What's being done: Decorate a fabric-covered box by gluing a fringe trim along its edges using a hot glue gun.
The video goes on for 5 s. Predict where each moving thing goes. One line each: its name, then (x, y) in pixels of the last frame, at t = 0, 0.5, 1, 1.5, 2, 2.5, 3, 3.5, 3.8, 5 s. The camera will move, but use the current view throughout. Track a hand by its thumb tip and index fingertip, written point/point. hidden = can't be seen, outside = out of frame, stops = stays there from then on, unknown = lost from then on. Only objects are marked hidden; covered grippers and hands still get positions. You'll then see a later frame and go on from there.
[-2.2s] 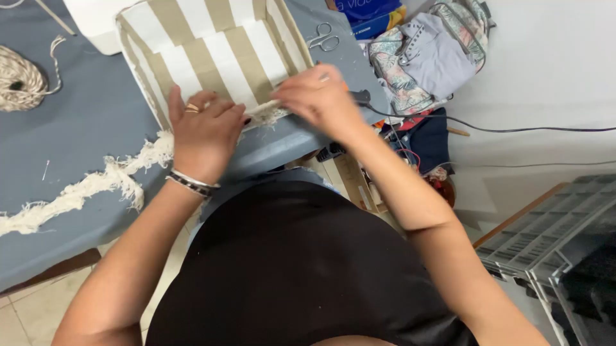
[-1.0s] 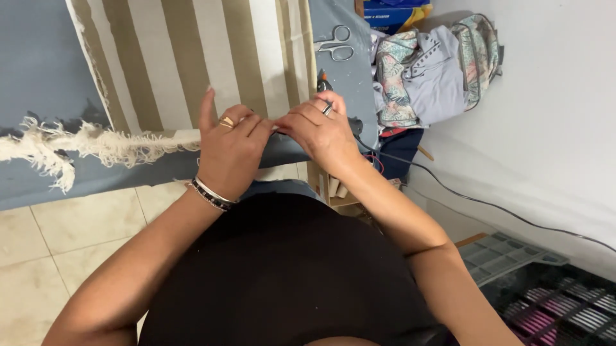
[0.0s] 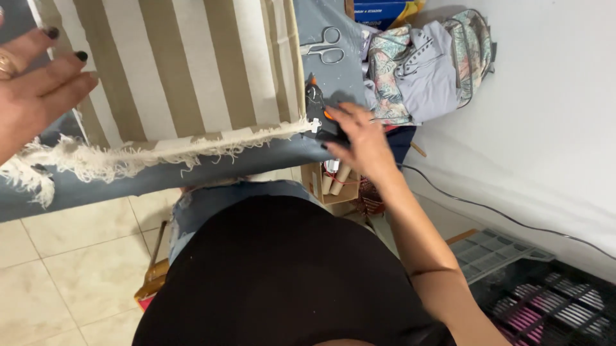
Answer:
beige and white striped fabric box: (183, 65) (167, 72) (205, 92) (224, 83) (217, 65) (217, 86) (217, 86) (217, 86) (209, 83) (201, 84)
cream fringe trim: (125, 161) (125, 161) (125, 161) (125, 161) (179, 164) (206, 177) (226, 174) (102, 168) stops
black and orange hot glue gun: (321, 113) (363, 129) (407, 153) (368, 144) (363, 132) (376, 129) (377, 168) (302, 223) (265, 221) (243, 215)
left hand: (58, 84)/(91, 71) (76, 98)/(70, 103) (227, 175)/(240, 163) (280, 156)/(291, 147) (269, 158)/(279, 148) (320, 198)/(323, 179) (330, 167)/(329, 162) (235, 212)/(237, 199) (184, 176)/(167, 144) (180, 161)/(172, 144)
right hand: (325, 143)/(328, 109) (361, 154)/(370, 125) (377, 183)/(392, 154) (337, 154)/(346, 146) (323, 143)/(337, 134) (334, 143)/(352, 129) (361, 186)/(361, 173) (301, 224)/(299, 200) (267, 221)/(265, 200) (250, 200)/(250, 198)

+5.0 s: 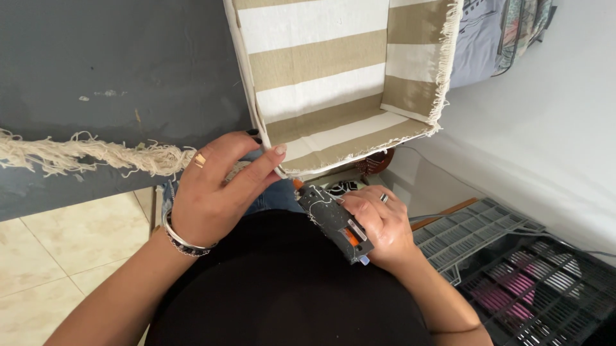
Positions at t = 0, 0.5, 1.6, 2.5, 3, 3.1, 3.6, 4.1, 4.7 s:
beige and white striped fabric box: (337, 77) (342, 77) (351, 79) (358, 78) (358, 76) (358, 75) (355, 74) (349, 71) (344, 62)
black and orange hot glue gun: (334, 221) (342, 218) (364, 212) (387, 200) (393, 199) (395, 197) (406, 192) (417, 189) (422, 184)
left hand: (274, 162)/(276, 147) (275, 164)/(276, 147) (273, 163)/(273, 145) (266, 167)/(265, 152) (261, 169)/(262, 153) (262, 170)/(261, 155) (259, 170)/(257, 156) (255, 171)/(251, 157) (252, 175)/(243, 158)
right hand: (347, 209)/(343, 203) (354, 212)/(351, 203) (363, 212)/(371, 200) (385, 206)/(392, 195) (387, 209)/(392, 191) (390, 209)/(394, 190) (400, 199)/(406, 188) (410, 198)/(415, 186) (417, 188)/(422, 184)

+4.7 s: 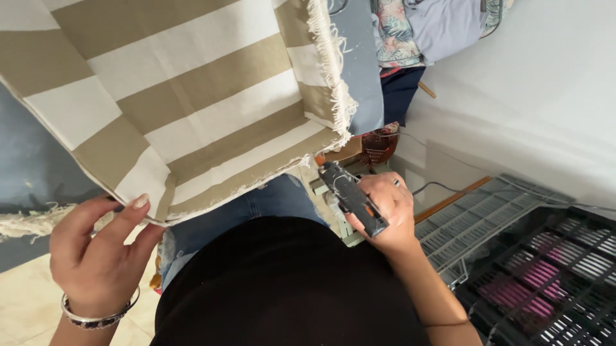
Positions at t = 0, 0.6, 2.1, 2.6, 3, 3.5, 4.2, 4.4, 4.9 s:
beige and white striped fabric box: (185, 94) (185, 91) (208, 90) stops
cream fringe trim: (46, 220) (46, 220) (230, 211) (338, 183) (337, 184) (342, 164) (317, 176) (320, 189) (347, 169)
black and orange hot glue gun: (352, 197) (372, 185) (356, 78) stops
left hand: (160, 218)/(139, 205) (154, 218)/(131, 207) (306, 221)/(310, 208) (331, 204)/(334, 185) (325, 210)/(326, 200) (345, 177)/(333, 153) (291, 209)/(299, 199) (302, 258)/(283, 266) (335, 192)/(336, 166)
right hand: (348, 201)/(357, 195) (363, 198)/(374, 186) (374, 136)/(361, 135) (340, 168)/(332, 154) (333, 169)/(323, 154) (329, 182)/(328, 162) (344, 162)/(333, 155) (345, 162)/(338, 159) (345, 165)/(338, 158)

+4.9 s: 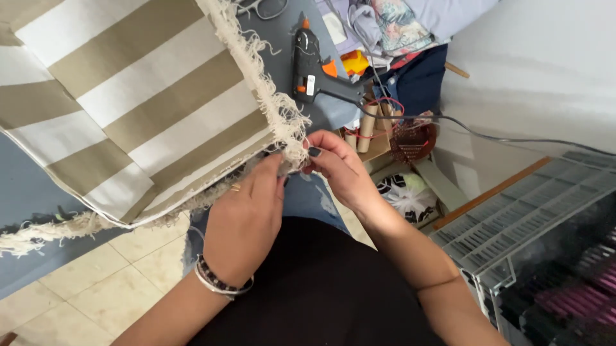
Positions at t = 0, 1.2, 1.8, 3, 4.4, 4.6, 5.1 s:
cream fringe trim: (293, 157) (280, 158) (285, 161) (273, 184) (219, 203) (212, 202) (275, 191)
left hand: (282, 181)/(279, 155) (282, 176)/(281, 172) (277, 177)/(277, 169) (271, 209)/(272, 192) (260, 232)/(261, 233) (252, 228)/(256, 206) (271, 208)/(271, 190)
right hand: (312, 156)/(304, 149) (285, 165)/(286, 160) (330, 127)/(320, 133) (275, 161)/(278, 166) (258, 190)/(263, 184) (258, 201)/(262, 194) (283, 203)/(285, 178)

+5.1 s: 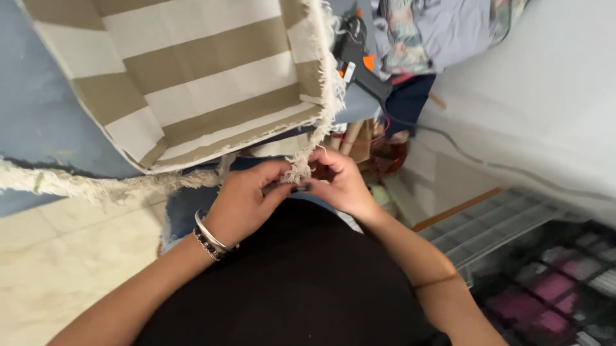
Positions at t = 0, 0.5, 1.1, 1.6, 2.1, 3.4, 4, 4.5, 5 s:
cream fringe trim: (296, 171) (293, 176) (297, 167) (299, 163) (301, 165) (260, 181) (260, 182) (273, 183) (305, 189)
left hand: (293, 187)/(296, 169) (295, 185)/(297, 165) (283, 170)/(284, 167) (298, 168)/(292, 156) (281, 179)/(284, 181) (250, 212)/(260, 203) (253, 212)/(259, 204) (259, 202)/(267, 196) (296, 203)/(299, 201)
right hand: (300, 185)/(304, 162) (308, 186)/(310, 178) (302, 156)/(302, 145) (311, 177)/(310, 168) (318, 129)/(329, 142) (322, 187)/(324, 172) (293, 172)/(291, 170) (287, 176)/(287, 166) (296, 183)/(308, 170)

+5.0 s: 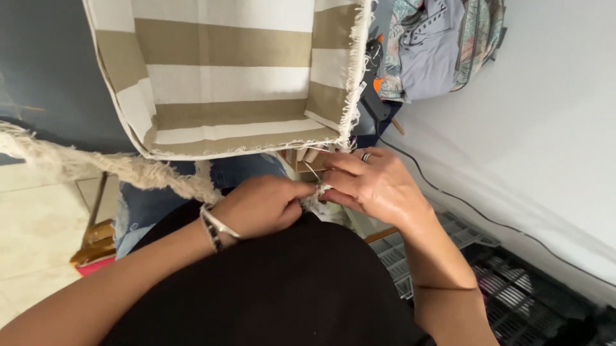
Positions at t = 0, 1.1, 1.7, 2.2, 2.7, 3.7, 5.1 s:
cream fringe trim: (316, 195) (273, 176) (298, 186) (281, 173) (258, 174) (293, 192) (265, 171)
left hand: (300, 207)/(299, 205) (249, 200)/(261, 179) (268, 203)/(275, 191) (249, 195)/(260, 181) (230, 185)/(234, 173) (274, 208)/(278, 202) (237, 181)/(243, 169)
right hand: (318, 190)/(328, 179) (318, 179)/(318, 184) (347, 159)/(352, 135) (338, 154)/(337, 146) (324, 154)/(327, 145) (351, 143)/(353, 142) (347, 142)/(347, 141)

